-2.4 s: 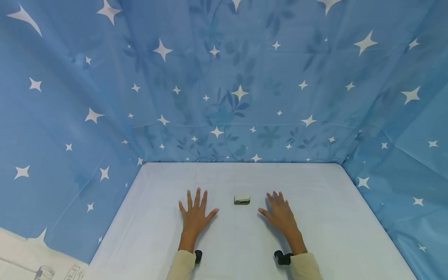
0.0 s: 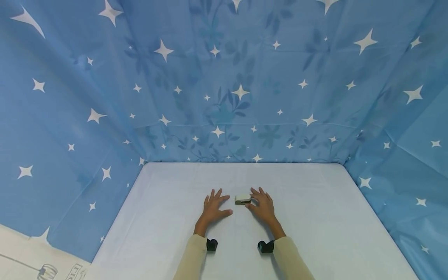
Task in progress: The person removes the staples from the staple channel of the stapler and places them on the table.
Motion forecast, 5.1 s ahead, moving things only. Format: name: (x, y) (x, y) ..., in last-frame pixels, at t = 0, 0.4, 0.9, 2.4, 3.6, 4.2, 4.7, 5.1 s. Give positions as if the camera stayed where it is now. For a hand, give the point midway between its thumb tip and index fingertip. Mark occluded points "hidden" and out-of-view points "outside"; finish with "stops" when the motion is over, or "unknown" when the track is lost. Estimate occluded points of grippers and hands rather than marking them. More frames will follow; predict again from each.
left hand: (234, 205) (237, 203) (241, 200) (245, 199) stops

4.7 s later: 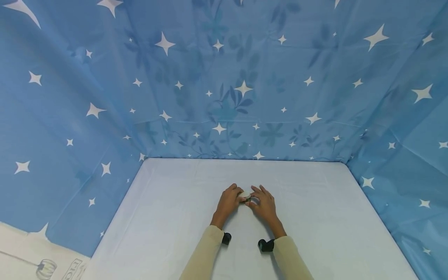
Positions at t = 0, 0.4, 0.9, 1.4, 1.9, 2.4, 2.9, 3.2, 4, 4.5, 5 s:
left hand: (248, 196) (248, 196) (246, 196) (243, 195) (241, 195) (238, 196) stops

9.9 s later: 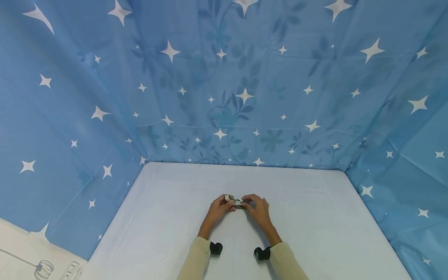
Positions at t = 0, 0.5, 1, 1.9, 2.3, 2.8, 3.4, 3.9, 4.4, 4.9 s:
strip of silver staples: (242, 201) (251, 197) (252, 198) (255, 200) (256, 199) (266, 200) (280, 201) (286, 202) stops
right hand: (246, 202) (253, 196) (254, 199) (258, 200) (258, 201) (269, 202) (285, 203) (292, 203) stops

